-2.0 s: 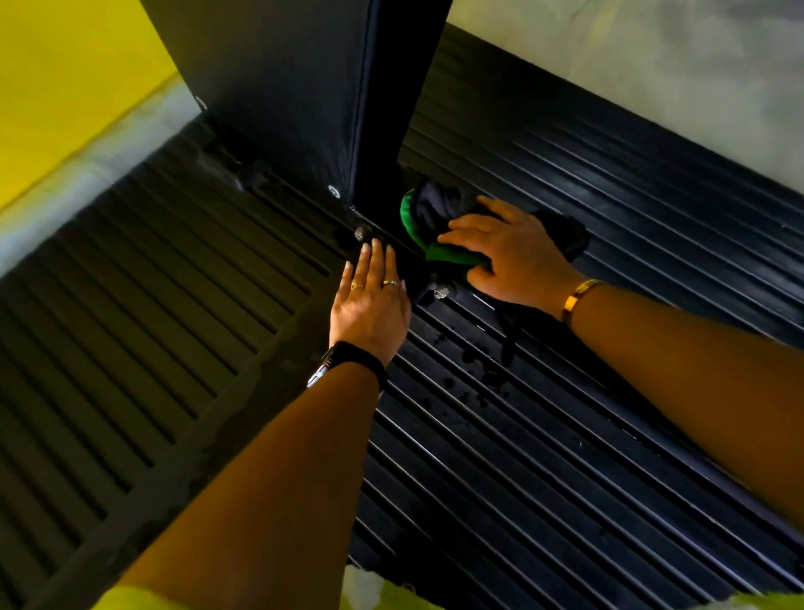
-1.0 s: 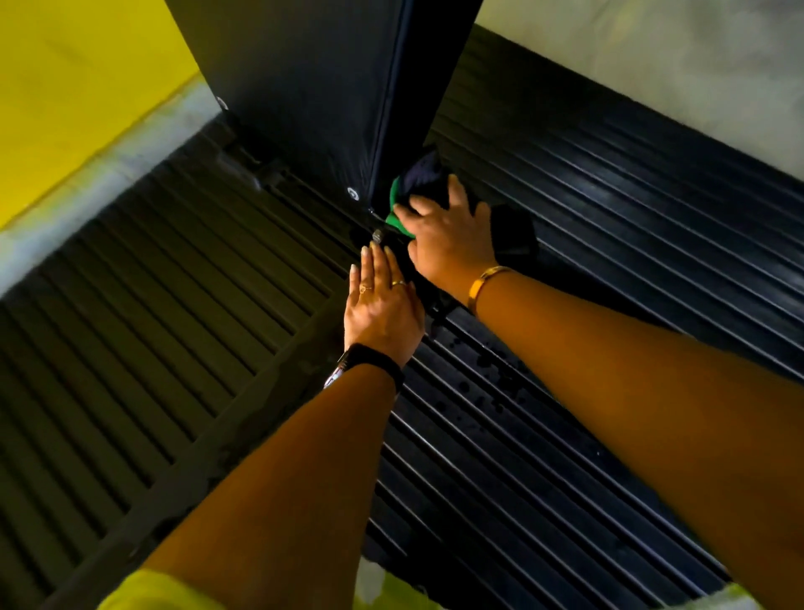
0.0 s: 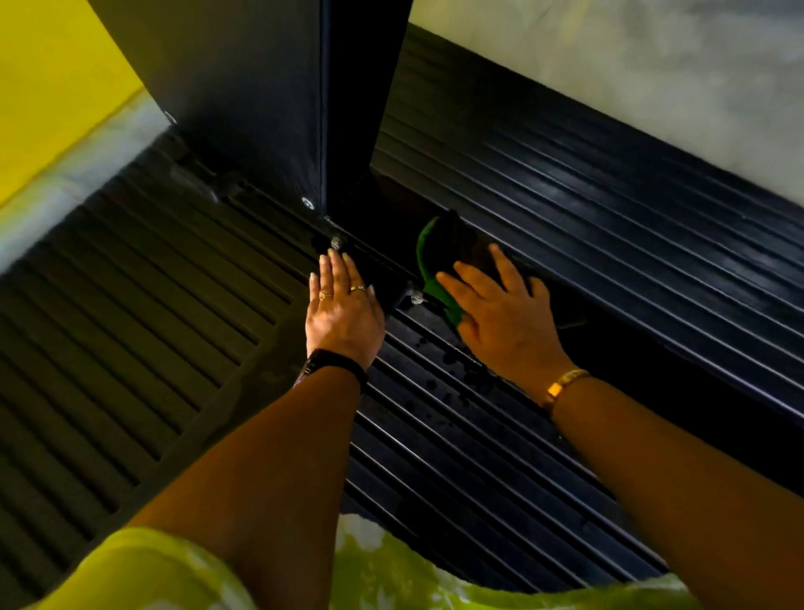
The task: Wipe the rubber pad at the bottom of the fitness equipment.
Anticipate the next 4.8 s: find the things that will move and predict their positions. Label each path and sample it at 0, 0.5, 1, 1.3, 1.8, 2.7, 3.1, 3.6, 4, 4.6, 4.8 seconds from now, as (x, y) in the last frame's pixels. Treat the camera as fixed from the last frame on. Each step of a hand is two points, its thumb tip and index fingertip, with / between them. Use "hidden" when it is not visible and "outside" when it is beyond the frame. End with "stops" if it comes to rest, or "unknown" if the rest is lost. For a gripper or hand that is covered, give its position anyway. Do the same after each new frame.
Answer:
dark gray and green cloth: (465, 260) (448, 267) (438, 230) (494, 245) (512, 274) (578, 279) (635, 302) (702, 360) (766, 380) outside outside
left hand: (366, 286)/(339, 250) (367, 287)/(339, 253) (374, 283)/(351, 245) (383, 287)/(368, 247) (397, 295)/(394, 253) (492, 282)/(481, 243) (581, 313)/(556, 273) (632, 363)/(606, 314) (664, 375)/(639, 323) (755, 437)/(727, 380) (725, 421)/(737, 375)
right hand: (463, 323)/(443, 283) (450, 339)/(426, 294) (423, 288)/(407, 245) (481, 302)/(466, 266) (501, 335)/(481, 298) (542, 319)/(539, 272) (598, 340)/(603, 293) (655, 413)/(650, 373) (701, 413)/(728, 372) (786, 505)/(785, 455) outside

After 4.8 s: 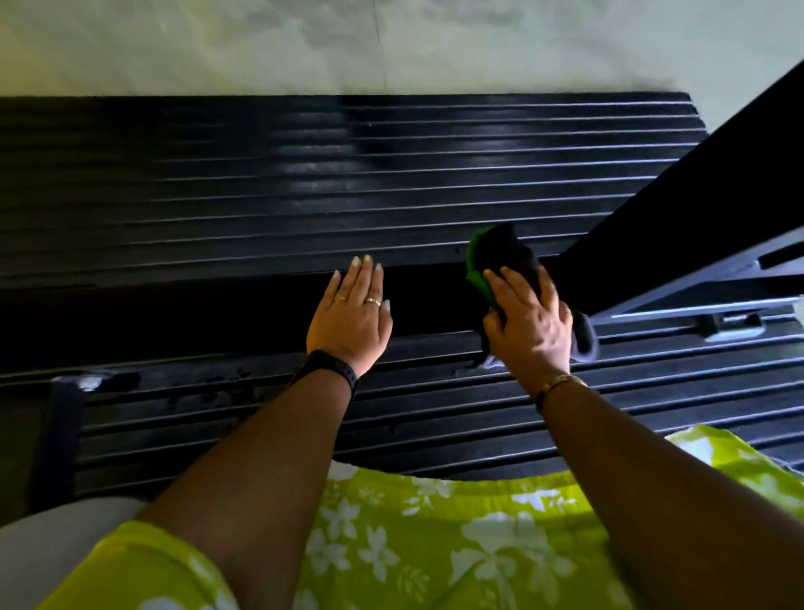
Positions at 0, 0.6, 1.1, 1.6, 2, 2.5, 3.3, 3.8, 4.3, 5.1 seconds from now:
dark gray and green cloth: (510, 263) (396, 262) (521, 257) (428, 279) (392, 252) (483, 269) (468, 256) (318, 272) (274, 288) (220, 262)
left hand: (383, 298)/(376, 258) (340, 299)/(330, 276) (336, 302)/(323, 269) (316, 303)/(304, 275) (272, 306)/(257, 277) (278, 310)/(256, 274) (279, 311)/(258, 274) (238, 329)/(218, 294) (195, 334)/(168, 303) (108, 375)/(66, 348)
right hand: (488, 312)/(487, 274) (372, 317)/(364, 271) (496, 300)/(500, 261) (399, 347)/(399, 303) (371, 286)/(361, 246) (437, 319)/(449, 287) (434, 303)/(446, 262) (297, 328)/(288, 275) (288, 344)/(273, 292) (232, 298)/(193, 262)

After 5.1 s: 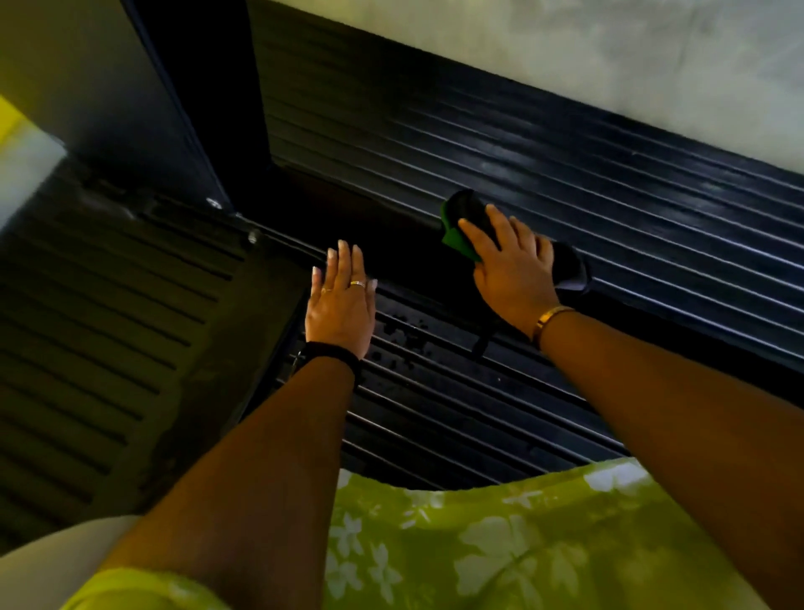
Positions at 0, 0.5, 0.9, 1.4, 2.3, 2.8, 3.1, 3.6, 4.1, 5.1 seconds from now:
dark gray and green cloth: (485, 229) (494, 262) (502, 265) (573, 312) hidden hidden hidden hidden hidden hidden
left hand: (365, 278)/(346, 242) (436, 243)/(429, 208) (452, 248)/(441, 213) (488, 257)/(476, 215) unknown
right hand: (476, 263)/(463, 219) (489, 314)/(479, 277) (488, 314)/(480, 275) (573, 351)/(568, 315) unknown

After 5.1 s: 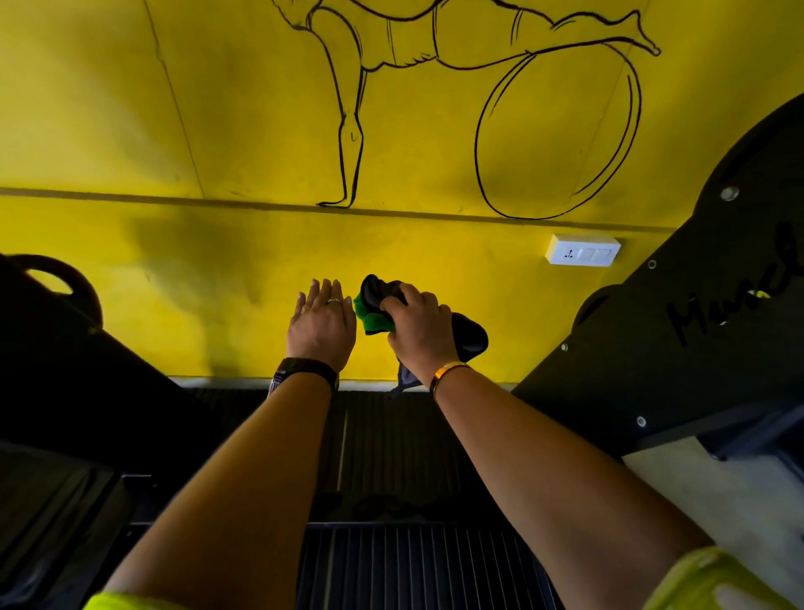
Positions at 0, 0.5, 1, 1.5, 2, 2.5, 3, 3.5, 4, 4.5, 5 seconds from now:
dark gray and green cloth: (389, 309) (338, 282) (336, 284) (353, 349) (363, 425) (361, 489) (367, 497) (364, 498) (387, 497) (422, 496) (429, 499)
left hand: (341, 298)/(329, 278) (284, 268)/(278, 251) (290, 280)/(285, 266) (316, 354)/(310, 338) (342, 434)/(336, 419) (344, 493)/(339, 478) (347, 497)/(345, 482) (348, 501)/(346, 483) (372, 497)/(371, 481) (394, 502)/(394, 483) (396, 503)/(397, 484)
right hand: (395, 324)/(387, 299) (343, 297)/(338, 275) (341, 323)/(337, 297) (356, 383)/(354, 360) (365, 437)/(362, 420) (362, 503)/(353, 487) (361, 519)/(357, 510) (358, 524)/(356, 514) (383, 522)/(383, 508) (416, 519)/(418, 504) (422, 520)/(424, 506)

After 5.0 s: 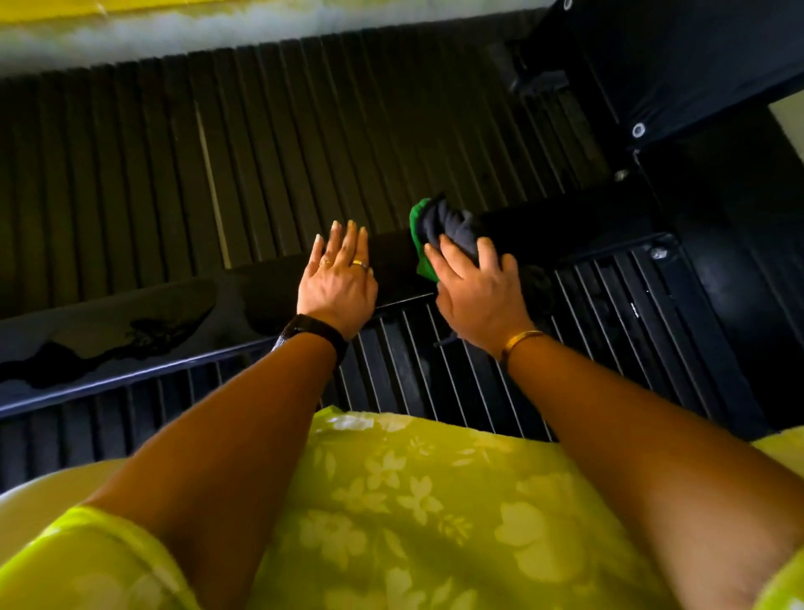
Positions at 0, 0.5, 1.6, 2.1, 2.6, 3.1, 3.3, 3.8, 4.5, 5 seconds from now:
dark gray and green cloth: (451, 238) (491, 218) (545, 214) (607, 199) (412, 242) (257, 278) (249, 273) (53, 319) (86, 307) (118, 293)
left hand: (369, 265)/(360, 222) (458, 254)/(463, 205) (463, 260)/(454, 231) (465, 254)/(466, 214) (340, 281)/(332, 261) (183, 332)/(176, 313) (138, 344)/(125, 320) (29, 368)/outside (31, 364)/outside (63, 336)/(18, 305)
right hand: (444, 288)/(439, 256) (498, 266)/(488, 246) (558, 255)/(537, 229) (579, 238)/(580, 208) (381, 336)/(394, 279) (269, 333)/(265, 273) (249, 337)/(252, 283) (65, 355)/(21, 311) (124, 364)/(89, 315) (139, 337)/(116, 291)

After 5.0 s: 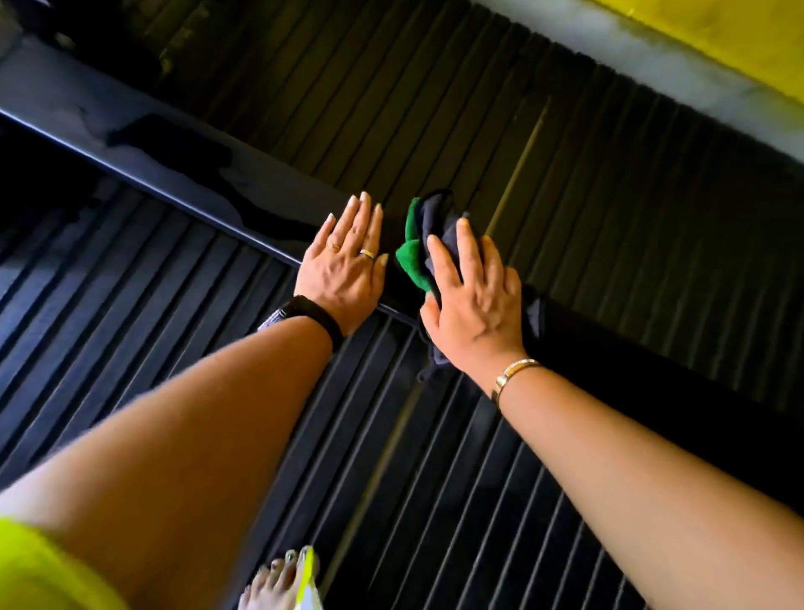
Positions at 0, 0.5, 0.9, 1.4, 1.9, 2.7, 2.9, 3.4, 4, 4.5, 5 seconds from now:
dark gray and green cloth: (443, 247) (530, 288) (508, 210) outside outside (3, 26) (89, 63) (54, 59) (120, 85) (333, 203) (367, 215)
left hand: (381, 248)/(370, 198) (401, 245)/(391, 195) (309, 112)/(284, 37) unknown
right hand: (431, 293)/(438, 240) (529, 341)/(532, 290) (497, 327)/(516, 230) (80, 148)/outside unknown

